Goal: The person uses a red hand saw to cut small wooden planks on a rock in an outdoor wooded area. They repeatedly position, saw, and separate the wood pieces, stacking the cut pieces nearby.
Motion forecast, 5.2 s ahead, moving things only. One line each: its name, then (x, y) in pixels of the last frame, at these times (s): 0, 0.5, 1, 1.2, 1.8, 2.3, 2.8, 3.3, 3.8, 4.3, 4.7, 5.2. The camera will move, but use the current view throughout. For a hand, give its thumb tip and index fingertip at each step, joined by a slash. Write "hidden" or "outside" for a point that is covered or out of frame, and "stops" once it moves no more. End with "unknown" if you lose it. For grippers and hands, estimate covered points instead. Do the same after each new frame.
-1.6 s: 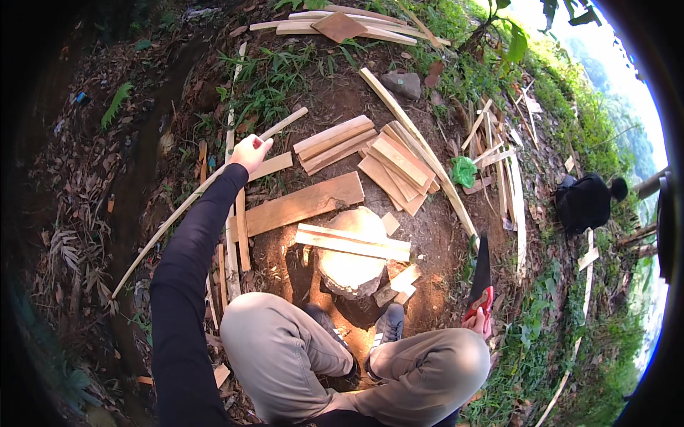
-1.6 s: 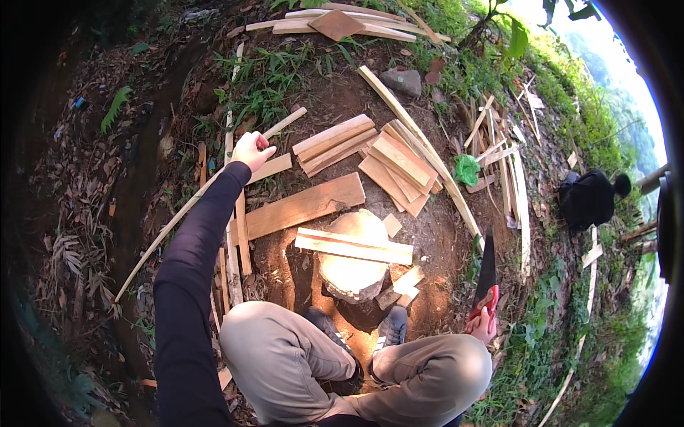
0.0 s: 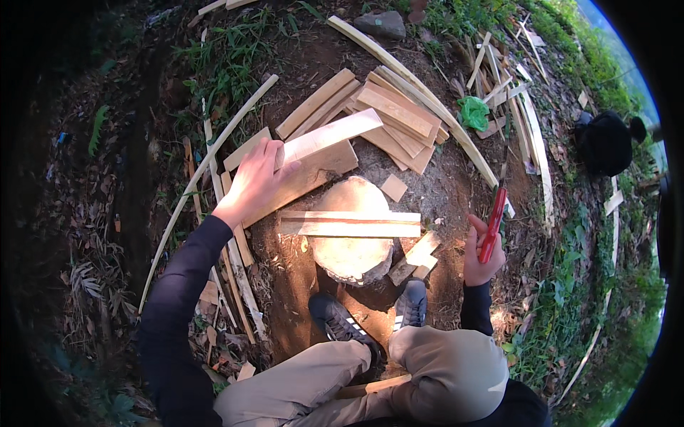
red-handled hand saw: (498, 208) (501, 191) (511, 197) (485, 202) (438, 206) (435, 204) (454, 183) (435, 188) (459, 233) (466, 258) (493, 251) (484, 243)
long plank with dark stripe: (349, 224) (349, 224) (349, 224) (349, 224) (348, 222) (346, 219) (342, 221) (347, 217) (353, 215) (343, 199) (286, 154) (337, 157)
short tan plank: (395, 110) (399, 112) (395, 105) (371, 196) (373, 218) (372, 216) (373, 224) (375, 220) (389, 232) (382, 245) (319, 196) (352, 194)
pale pinkish plank: (326, 137) (307, 106) stops
left hand: (294, 163)/(278, 148) (376, 115)/(378, 90) (367, 139)/(357, 111) (343, 217)/(342, 182) (353, 236)/(350, 210) (355, 234)/(350, 205) (349, 234)/(354, 205) (353, 228)/(363, 200) (381, 257)/(392, 239) (369, 219)/(387, 228) (334, 198)/(346, 197) (366, 209)/(368, 205)
right hand: (472, 232)/(476, 228) (478, 227)/(483, 238) (482, 229)/(486, 230) (456, 235)/(468, 240) (412, 239)/(426, 224) (415, 231)/(425, 223) (417, 224)/(430, 211) (413, 232)/(424, 221) (431, 266)/(453, 262) (426, 289)/(444, 283) (455, 286)/(469, 298) (443, 284)/(459, 294)

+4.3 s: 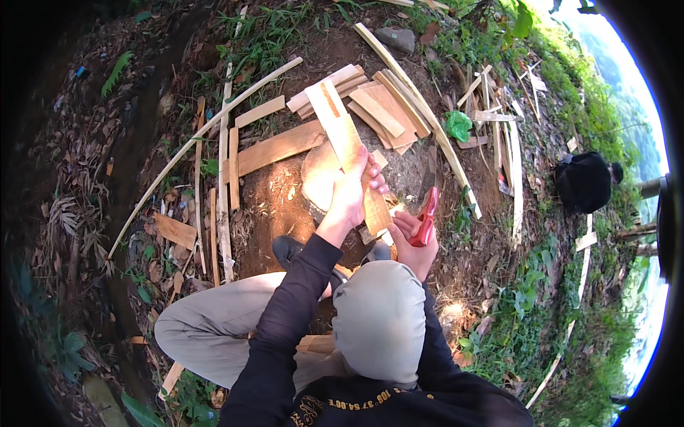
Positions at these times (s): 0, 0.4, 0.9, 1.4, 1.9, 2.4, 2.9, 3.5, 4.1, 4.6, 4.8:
red-handled hand saw: (430, 203) (451, 191) (443, 181) (426, 131) (401, 135) (395, 145) stops
long plank with dark stripe: (342, 133) (309, 95) (343, 110) (422, 109) (386, 113) (380, 122) (381, 119) (385, 117) (379, 118) stops
short tan plank: (363, 181) (324, 131) (346, 142) (386, 149) (366, 145) (358, 157) (359, 155) (360, 154) (358, 156) (361, 151) (360, 149)
left hand: (359, 147)/(370, 159) (337, 129)/(344, 134) (356, 150)/(357, 150) (396, 173)/(391, 149) (368, 176)/(354, 148) (360, 183)/(344, 159) (364, 183)/(346, 158) (362, 183)/(344, 159) (358, 186)/(342, 163) (372, 175)/(358, 165) (372, 173)/(360, 161)
right hand: (394, 225)/(409, 223) (419, 219)/(430, 231) (408, 213)/(421, 222) (397, 148)/(427, 151) (367, 146)/(385, 155) (362, 154)/(380, 161) (365, 148)/(384, 157) (368, 148)/(383, 153) (366, 150)/(386, 157) (365, 153)/(380, 154) (368, 153)/(386, 159)

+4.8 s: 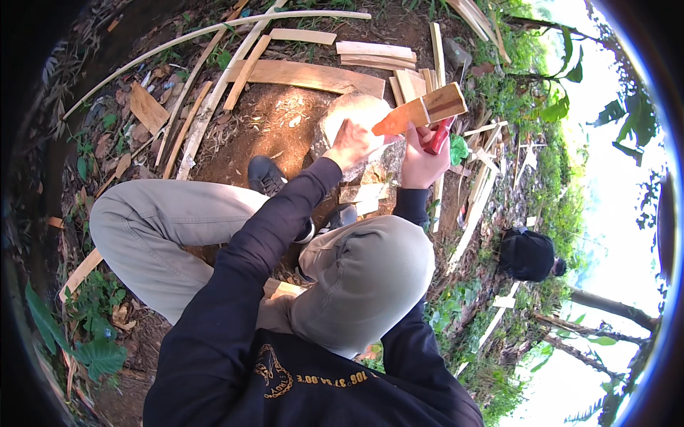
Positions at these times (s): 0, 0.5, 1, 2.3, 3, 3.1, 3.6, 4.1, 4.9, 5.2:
red-handled hand saw: (439, 135) (441, 133) (442, 131) (440, 121) (442, 117) (442, 116) (441, 118) (474, 171) (493, 167) (496, 173)
long plank with dark stripe: (436, 106) (438, 104) (431, 106) (422, 95) (424, 97) (425, 95) (422, 94) (385, 67) (419, 142) (442, 137)
short tan plank: (401, 118) (405, 116) (393, 122) (389, 119) (396, 117) (397, 114) (396, 115) (398, 97) (415, 144) (425, 137)
left hand: (396, 143)/(388, 127) (408, 136)/(399, 105) (361, 135)/(356, 103) (365, 146)/(365, 122) (391, 131)/(392, 109) (391, 129)/(393, 109) (392, 130)/(394, 108) (390, 60)/(392, 63) (385, 99)/(404, 118) (392, 101)/(412, 128)
right hand: (410, 125)/(424, 140) (410, 124)/(425, 138) (411, 124)/(424, 140) (404, 124)/(419, 138) (404, 124)/(418, 138) (404, 124)/(418, 137) (403, 124)/(416, 136) (435, 170)/(444, 188) (438, 165)/(460, 162) (448, 157)/(463, 181)

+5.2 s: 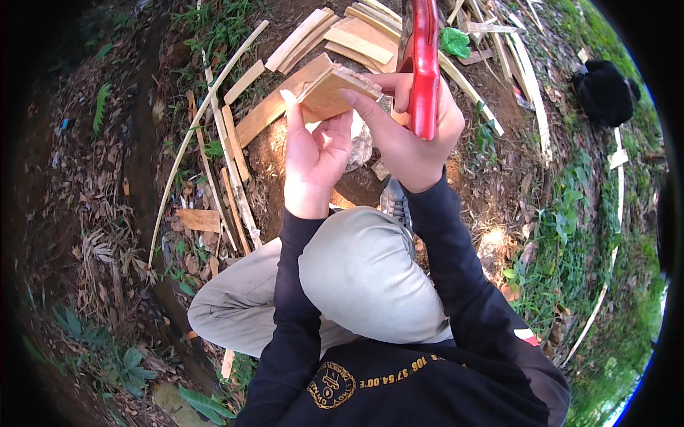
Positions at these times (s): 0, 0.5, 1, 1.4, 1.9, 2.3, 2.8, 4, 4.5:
red-handled hand saw: (421, 53) (448, 41) (446, 43) (458, 43) (394, 20) (370, 45) (322, 46) (458, 109) (436, 130)
long plank with dark stripe: (347, 77) (387, 62) (374, 76) (385, 76) (341, 56) (320, 78) (306, 78) (301, 45) (329, 49)
short tan plank: (331, 96) (364, 89) (350, 94) (346, 84) (335, 74) (316, 85) (342, 93) (314, 80) (322, 88)
left hand: (290, 95)/(335, 90) (376, 105)/(347, 47) (365, 114)/(330, 60) (369, 105)/(371, 52) (353, 76)/(330, 43) (296, 56)/(267, 44) (341, 100)/(344, 69) (335, 100)/(311, 86) (339, 103)/(308, 88)
right hand: (350, 98)/(392, 101) (374, 88)/(430, 92) (355, 109)/(425, 113) (364, 95)/(422, 104) (343, 77)/(374, 67) (347, 101)/(358, 78) (349, 81)/(360, 69) (440, 136)/(447, 124) (332, 98)/(332, 86)

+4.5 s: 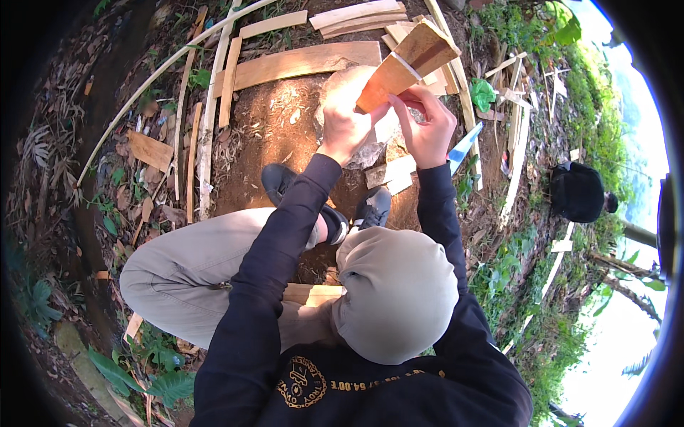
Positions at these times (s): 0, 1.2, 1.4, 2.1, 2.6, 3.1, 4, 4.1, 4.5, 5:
long plank with dark stripe: (421, 56) (453, 56) (451, 51) (450, 58) (449, 56) (463, 56) (467, 52) (466, 50) (462, 56) (444, 63)
short tan plank: (387, 84) (412, 75) (411, 71) (415, 71) (404, 74) (412, 72) (414, 74) (413, 73) (410, 77) (412, 72)
left hand: (389, 106)/(370, 74) (381, 104)/(374, 97) (380, 105)/(377, 93) (397, 92)/(415, 59) (384, 110)/(384, 76) (392, 109)/(386, 85) (378, 102)/(395, 76) (376, 100)/(394, 75) (376, 109)/(387, 81) (417, 93)/(423, 48)
right hand: (394, 101)/(402, 90) (408, 75)/(431, 49) (401, 85)/(414, 57) (395, 95)/(404, 70) (392, 93)/(397, 63) (406, 85)/(413, 47) (386, 107)/(389, 87) (386, 106)/(390, 89) (382, 106)/(385, 90) (383, 109)/(391, 100)

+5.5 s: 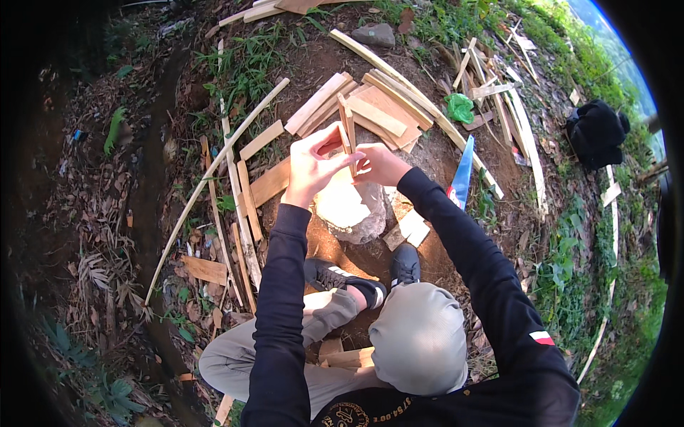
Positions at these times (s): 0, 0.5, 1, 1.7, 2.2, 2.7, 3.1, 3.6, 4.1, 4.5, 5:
long plank with dark stripe: (348, 130) (346, 142) (345, 136) (336, 97) (309, 100) (369, 144) (391, 157) (406, 130) (362, 113) (336, 81) (376, 132)
short tan plank: (346, 144) (347, 165) (349, 164) (335, 151) (323, 130) (368, 162) (386, 176) (401, 161) (375, 160) (337, 136) (369, 161)
left hand: (359, 156)/(346, 123) (355, 154)/(340, 126) (356, 151)/(338, 129) (326, 78)/(333, 108) (305, 87)/(291, 90) (340, 71)/(341, 125) (344, 58)/(354, 111) (438, 249)/(417, 182) (415, 255)/(416, 232) (350, 137)/(315, 122) (351, 167)/(351, 167)
right hand: (354, 182)/(350, 162) (344, 164)/(358, 166) (341, 164)/(350, 164) (335, 133)/(359, 144) (322, 152)/(326, 169) (378, 125)/(372, 188) (399, 117)/(375, 192) (436, 99)/(353, 119) (409, 129)/(343, 145) (339, 184)/(337, 170) (355, 195)/(351, 187)

